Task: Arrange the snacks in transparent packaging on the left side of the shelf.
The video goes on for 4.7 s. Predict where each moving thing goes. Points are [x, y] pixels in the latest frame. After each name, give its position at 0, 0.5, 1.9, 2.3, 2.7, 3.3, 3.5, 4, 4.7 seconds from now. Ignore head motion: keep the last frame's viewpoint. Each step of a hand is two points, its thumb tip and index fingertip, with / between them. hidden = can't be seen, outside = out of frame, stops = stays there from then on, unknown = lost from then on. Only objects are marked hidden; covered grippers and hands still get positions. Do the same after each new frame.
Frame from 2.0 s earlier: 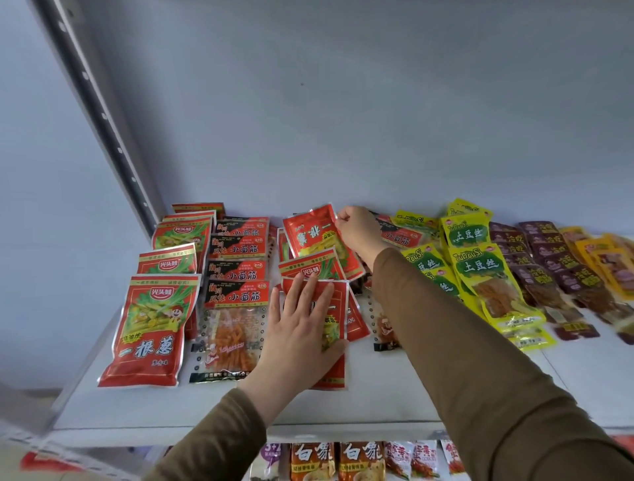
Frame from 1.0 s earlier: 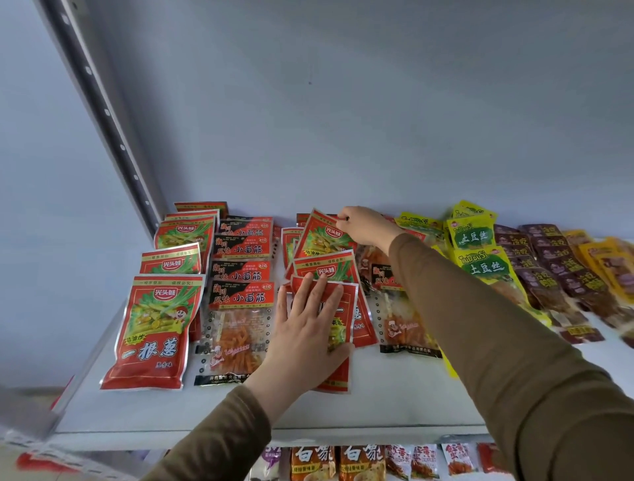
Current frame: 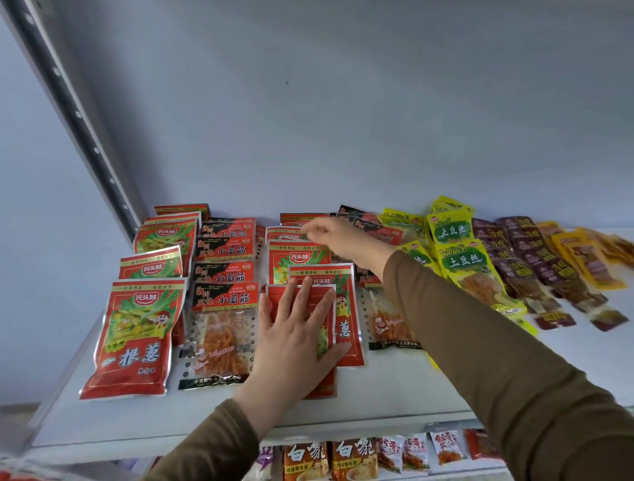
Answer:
red and green snack packet: [295, 262] [295, 262] [302, 256] [298, 252] [295, 240] [291, 231] stops
red and green snack packet: [302, 338] [307, 351] [309, 348] [307, 344] [304, 320] [299, 330] stops
red and green snack packet: [330, 283] [324, 289] [305, 279] [301, 275] [298, 259] [297, 258] [295, 261] [289, 260] [289, 260]
left hand: [350, 340]/[332, 284] [342, 343]/[323, 291] [341, 354]/[324, 305] [339, 350]/[323, 298] [332, 326]/[318, 279] [330, 331]/[318, 283] [332, 336]/[318, 288] [303, 324]/[254, 270] [309, 321]/[261, 261]
right hand: [308, 233]/[301, 231] [340, 262]/[336, 246] [339, 255]/[329, 260] [325, 220]/[310, 239] [315, 209]/[306, 230] [320, 211]/[306, 229] [312, 224]/[307, 229] [325, 267]/[326, 253] [324, 263]/[330, 252]

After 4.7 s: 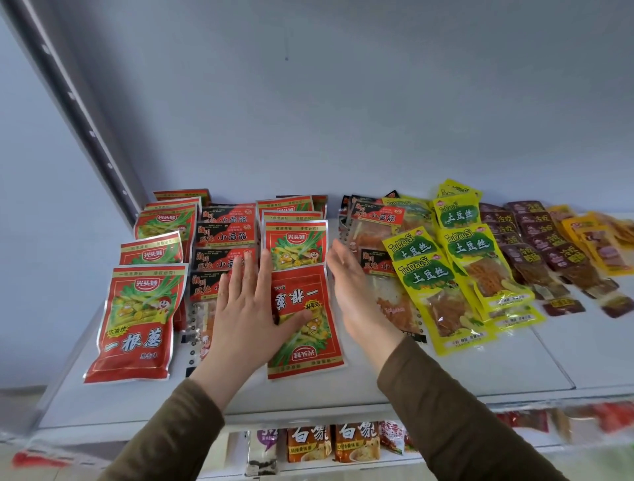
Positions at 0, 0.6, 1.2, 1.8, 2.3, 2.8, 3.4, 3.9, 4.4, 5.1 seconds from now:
red and green snack packet: [303, 319] [304, 322] [303, 322] [300, 321] [300, 313] [296, 308] [300, 317] [299, 320] [312, 320] [295, 291]
left hand: [312, 306]/[262, 246] [322, 320]/[295, 262] [320, 319]/[296, 262] [294, 318]/[263, 264] [311, 328]/[309, 281] [304, 321]/[297, 274] [311, 325]/[288, 268] [315, 314]/[295, 240] [269, 267]/[263, 265] [291, 324]/[277, 283]
right hand: [327, 248]/[333, 237] [323, 191]/[316, 208] [316, 185]/[304, 206] [332, 218]/[338, 215] [312, 251]/[315, 237] [321, 263]/[323, 250] [335, 272]/[334, 253] [338, 288]/[333, 267] [368, 259]/[348, 259] [298, 292]/[311, 272]

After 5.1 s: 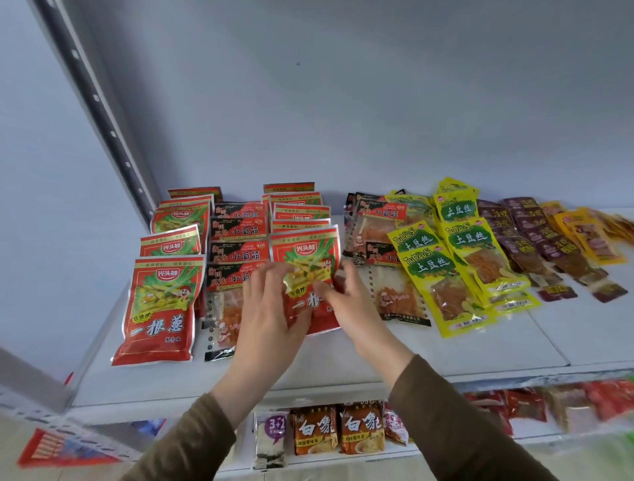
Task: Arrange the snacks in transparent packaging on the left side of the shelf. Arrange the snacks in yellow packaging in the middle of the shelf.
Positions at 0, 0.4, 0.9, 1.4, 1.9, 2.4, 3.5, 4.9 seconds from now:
red and green snack packet: [307, 281] [306, 288] [308, 291] [312, 294] stops
clear snack packet with red and black header: [394, 285] [394, 285] [415, 285] [433, 285] [452, 270] [436, 262] [426, 269] [433, 278]
clear snack packet with red and black header: [378, 221] [378, 221] [378, 221] [374, 223] [359, 232] [353, 230] [345, 231] [360, 237]
clear snack packet with red and black header: hidden hidden hidden [359, 204] [359, 204] [359, 204] [369, 202] [379, 193]
left hand: [306, 308]/[293, 270] [316, 329]/[319, 284] [330, 317]/[333, 279] [398, 278]/[382, 239] [386, 263]/[360, 228] [400, 269]/[379, 241] [393, 272]/[374, 241] [406, 277]/[373, 233]
right hand: [311, 279]/[323, 262] [327, 281]/[330, 253] [366, 260]/[364, 238] [406, 252]/[400, 230] [414, 252]/[406, 229] [391, 222]/[386, 206] [397, 224]/[396, 211] [399, 208]/[400, 194]

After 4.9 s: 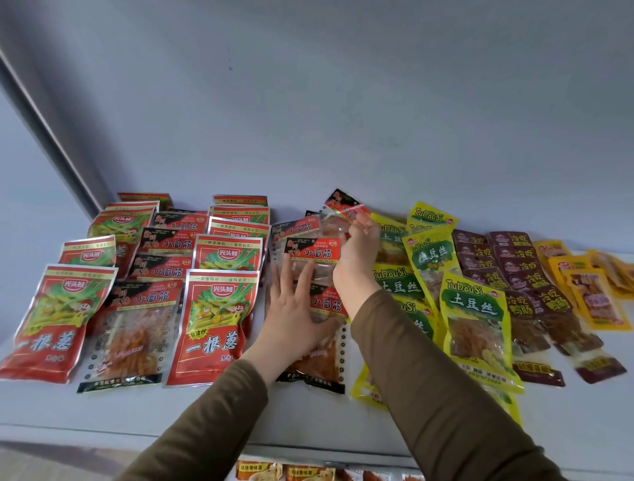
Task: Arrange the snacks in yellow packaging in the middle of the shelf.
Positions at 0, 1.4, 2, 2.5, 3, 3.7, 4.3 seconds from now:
clear snack packet with red and black header: [315, 337] [325, 344] [314, 350] [311, 356] [303, 346] [298, 329] [294, 315]
clear snack packet with red and black header: [313, 260] [325, 272] [321, 275] [317, 279] [306, 270] [292, 264] [296, 257]
clear snack packet with red and black header: [343, 212] [320, 232] [319, 237] [308, 241] [301, 230] stops
clear snack packet with red and black header: [314, 214] [314, 214] [314, 214] [317, 214] [304, 205] [307, 215] [307, 215]
left hand: [340, 316]/[312, 260] [342, 314]/[313, 268] [328, 323]/[315, 277] [346, 314]/[326, 266] [334, 299]/[314, 258] [335, 355]/[324, 311] [326, 333]/[310, 295]
right hand: [353, 233]/[355, 217] [336, 240]/[331, 245] [340, 233]/[338, 235] [314, 214]/[317, 226] [306, 216]/[308, 221] [309, 254]/[313, 229] [318, 252]/[327, 237]

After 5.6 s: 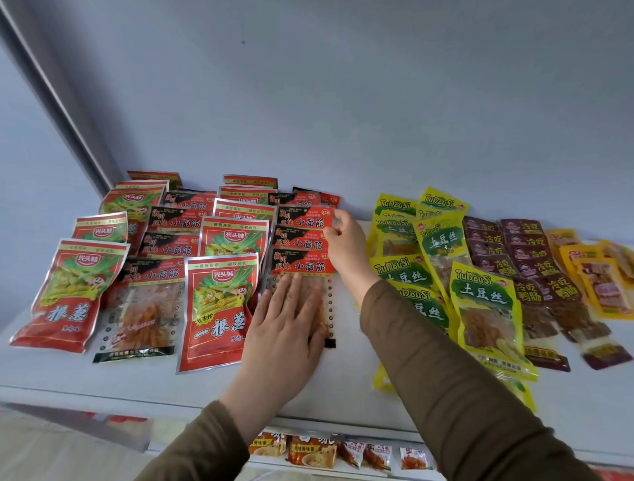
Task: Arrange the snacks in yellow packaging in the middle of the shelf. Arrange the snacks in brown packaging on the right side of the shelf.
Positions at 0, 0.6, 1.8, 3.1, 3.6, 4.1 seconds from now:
yellow and green snack packet: [416, 312] [416, 312] [416, 312] [418, 345] [405, 335] [381, 325]
yellow and green snack packet: [401, 272] [401, 272] [401, 272] [399, 274] [393, 268] [373, 264]
yellow and green snack packet: [394, 228] [394, 228] [394, 228] [394, 228] [407, 229] [374, 233]
left hand: [325, 322]/[318, 278] [324, 324]/[310, 280] [326, 320]/[316, 276] [432, 347]/[426, 300] [430, 339]/[427, 296] [436, 324]/[418, 285]
right hand: [329, 224]/[333, 208] [327, 240]/[338, 229] [339, 217]/[323, 223] [428, 234]/[420, 235] [455, 226]/[435, 238] [402, 227]/[403, 229]

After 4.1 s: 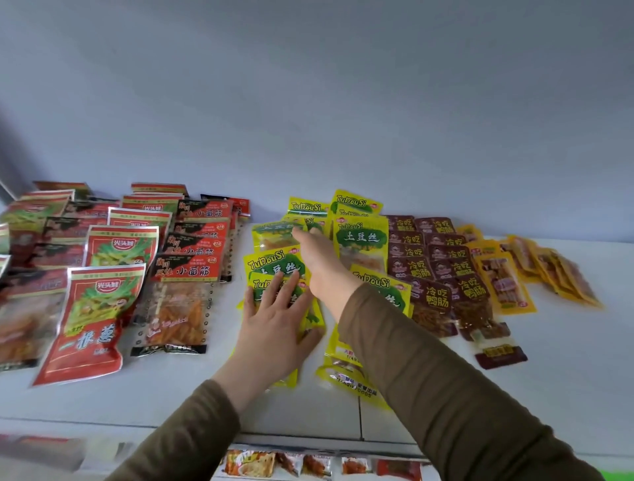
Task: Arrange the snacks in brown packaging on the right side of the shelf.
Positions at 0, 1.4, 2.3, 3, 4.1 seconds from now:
yellow and green snack packet: [274, 327] [269, 330] [265, 331] [260, 328] [261, 334]
yellow and green snack packet: [279, 236] [273, 233] [271, 224] [272, 226] [263, 234]
yellow and green snack packet: [309, 207] [300, 207] [271, 189] [278, 188] [274, 196]
left hand: [321, 324]/[311, 286] [299, 282]/[281, 243] [296, 281]/[273, 242] [225, 216]/[222, 207] [269, 274]/[265, 245]
right hand: [294, 229]/[306, 231] [305, 214]/[318, 205] [281, 216]/[293, 214] [279, 222]/[289, 215] [290, 227]/[292, 231]

